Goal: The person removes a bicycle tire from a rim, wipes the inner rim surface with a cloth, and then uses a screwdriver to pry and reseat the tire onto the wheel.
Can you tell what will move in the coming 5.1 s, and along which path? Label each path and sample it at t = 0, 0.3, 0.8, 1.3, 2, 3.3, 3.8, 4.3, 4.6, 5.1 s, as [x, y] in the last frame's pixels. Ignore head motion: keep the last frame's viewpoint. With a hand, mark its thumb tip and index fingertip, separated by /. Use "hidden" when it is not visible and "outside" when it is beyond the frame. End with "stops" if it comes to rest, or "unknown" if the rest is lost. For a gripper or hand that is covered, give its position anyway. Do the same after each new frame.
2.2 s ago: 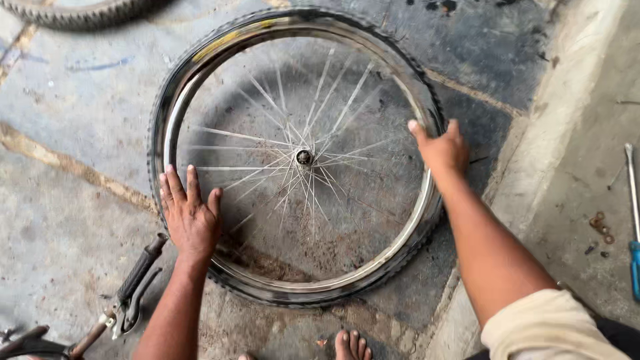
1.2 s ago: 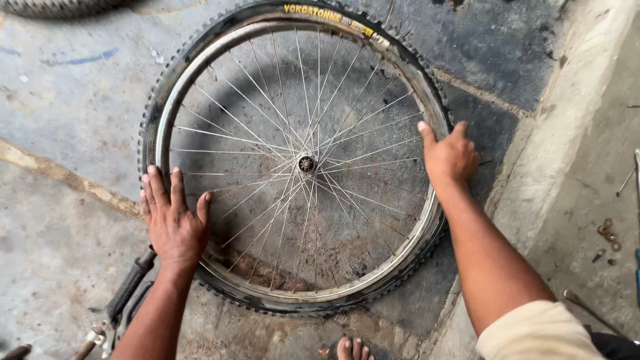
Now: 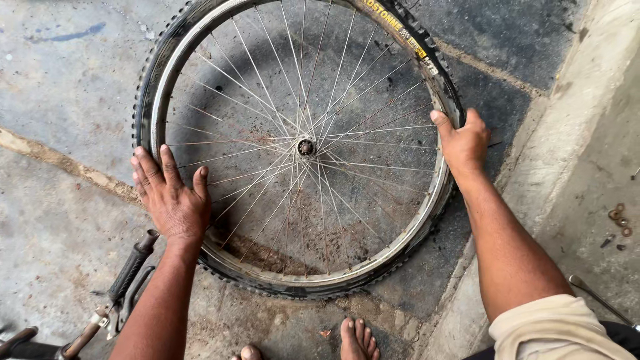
spoked bicycle wheel with yellow-lettered black tire: [303, 147] [301, 154] [300, 150] [302, 149] [317, 129] [407, 268] outside [526, 207] [510, 192] [426, 138]
left hand: [204, 168]/[161, 146] [201, 169]/[159, 146] [195, 168]/[154, 149] [192, 172]/[160, 151] [254, 247]/[246, 244] [137, 335]/[57, 224] unknown
right hand: [432, 113]/[453, 121] [431, 123]/[458, 129] [421, 114]/[453, 117] [421, 124]/[448, 122] [428, 154]/[424, 154] [413, 277]/[445, 239] unknown

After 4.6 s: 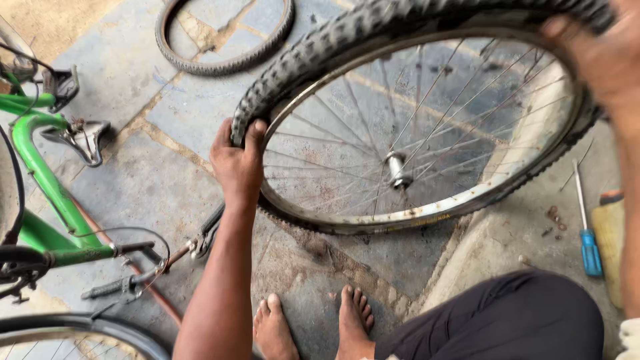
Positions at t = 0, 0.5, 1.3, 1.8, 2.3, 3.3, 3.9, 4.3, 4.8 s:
spoked bicycle wheel with yellow-lettered black tire: [400, 155] [382, 147] [372, 149] [358, 170] [360, 175] [360, 179] [358, 164] [362, 173] [374, 176]
left hand: [259, 128]/[251, 137] [231, 167]/[235, 164] [232, 174]/[246, 178] [252, 156]/[246, 175] [262, 194]/[262, 202] [266, 214]/[260, 223] [351, 253]/[355, 241] [350, 279]/[355, 258] [357, 265]/[356, 261]
right hand: [541, 39]/[556, 21] [554, 86]/[545, 87] [529, 117]/[525, 125] [465, 132]/[468, 138] [465, 162]/[464, 177] [469, 211]/[466, 220] [376, 260]/[380, 255] [584, 265]/[592, 245] outside/[595, 347]

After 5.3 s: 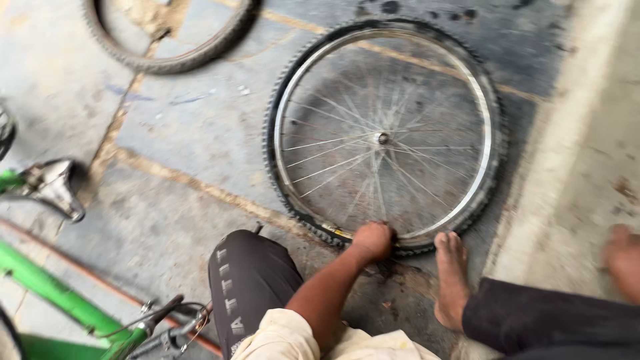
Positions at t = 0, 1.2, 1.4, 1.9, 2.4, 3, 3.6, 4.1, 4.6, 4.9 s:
spoked bicycle wheel with yellow-lettered black tire: [382, 138] [388, 145] [383, 148] [382, 149] [391, 147] [393, 147] [392, 147] [395, 144] [377, 145] [379, 142]
small metal tire lever: hidden [431, 259] [439, 269] [461, 275] [453, 296] [451, 246] [474, 278] [461, 285] [468, 274] [451, 280]
left hand: [387, 242]/[389, 239] [393, 244]/[393, 247] [391, 247]/[392, 250] [398, 251]/[400, 250] [399, 242]/[400, 247] [404, 244]/[398, 244] [398, 243]/[395, 246] [407, 240]/[401, 239] [268, 165]/[242, 172] [271, 164]/[263, 171]
right hand: [567, 242]/[566, 224] [434, 276]/[436, 267] [437, 268]/[440, 252] [435, 278]/[437, 277] [425, 293]/[427, 293] [431, 237]/[438, 239] [442, 274]/[443, 254] [441, 289]/[449, 277] [431, 277]/[432, 280] [420, 276]/[416, 281]

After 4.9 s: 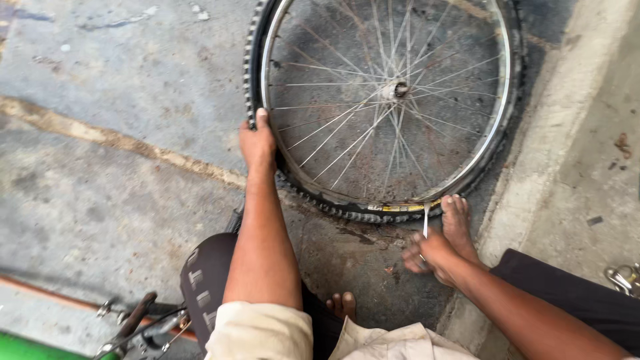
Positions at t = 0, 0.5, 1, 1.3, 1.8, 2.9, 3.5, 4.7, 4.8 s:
small metal tire lever: [425, 228] [373, 207] [364, 199] [350, 186] [336, 185] hidden [333, 206] [324, 198] [328, 204]
left hand: [260, 113]/[246, 122] [259, 111]/[247, 118] [257, 111]/[251, 119] [259, 109]/[254, 116] [261, 111]/[257, 119] [313, 186]/[309, 188] [316, 189]/[311, 191] [309, 186]/[306, 188] [311, 187]/[305, 188]
right hand: [420, 232]/[415, 236] [375, 206]/[367, 197] [359, 201]/[364, 200] [345, 190]/[341, 190] [329, 189]/[327, 186] [338, 214]/[341, 210] [346, 229]/[347, 203] [335, 213]/[336, 220] [334, 223]/[333, 229]

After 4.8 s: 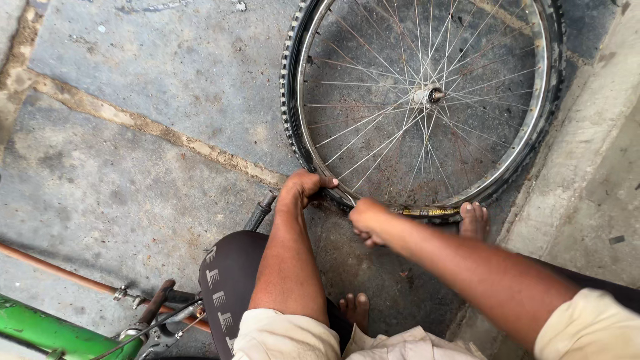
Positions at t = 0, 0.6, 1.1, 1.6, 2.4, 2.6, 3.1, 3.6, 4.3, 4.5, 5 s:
spoked bicycle wheel with yellow-lettered black tire: [427, 95] [435, 97] [438, 95] [444, 95] [442, 94] [446, 93] [441, 91] stops
small metal tire lever: [351, 201] [346, 216] [380, 205] [389, 195] [384, 217] [382, 221] [373, 227] [378, 230] [394, 192] [396, 200] [402, 223]
left hand: [336, 183]/[330, 183] [336, 185]/[333, 183] [341, 187]/[338, 180] [344, 186]/[338, 182] [345, 186]/[343, 181] [346, 183]/[344, 179] [345, 180]/[342, 165] [317, 144]/[312, 137] [364, 194]/[352, 184] [363, 192]/[353, 183] [368, 193]/[357, 184]
right hand: [355, 221]/[354, 227] [339, 222]/[338, 225] [398, 218]/[393, 214] [395, 196]/[398, 195] [394, 248]/[395, 221] [383, 255]/[391, 228] [372, 235]/[363, 240] [395, 237]/[393, 241] [402, 187]/[401, 189] [400, 202]/[406, 205] [402, 257]/[402, 223]

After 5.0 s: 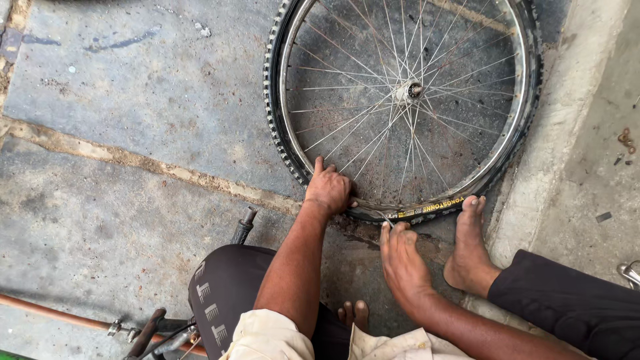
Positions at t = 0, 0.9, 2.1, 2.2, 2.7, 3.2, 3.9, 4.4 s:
spoked bicycle wheel with yellow-lettered black tire: [407, 91] [404, 89] [398, 84] [394, 86] [397, 84] [395, 88] [398, 91] [387, 93]
small metal tire lever: [389, 222] [374, 232] [403, 189] [398, 191] [393, 193] [383, 214] [370, 241] [347, 249]
left hand: [353, 197]/[342, 191] [352, 209]/[341, 185] [288, 125]/[254, 117] [287, 122]/[254, 127] [271, 123]/[268, 135] [272, 126]/[267, 137] [274, 125]/[275, 140] [268, 120]/[261, 131]
right hand: [394, 255]/[389, 222] [364, 244]/[367, 240] [419, 187]/[413, 187] [412, 188]/[410, 187] [403, 190]/[400, 190] [398, 229]/[404, 214] [366, 241]/[361, 242] [345, 252]/[342, 252]

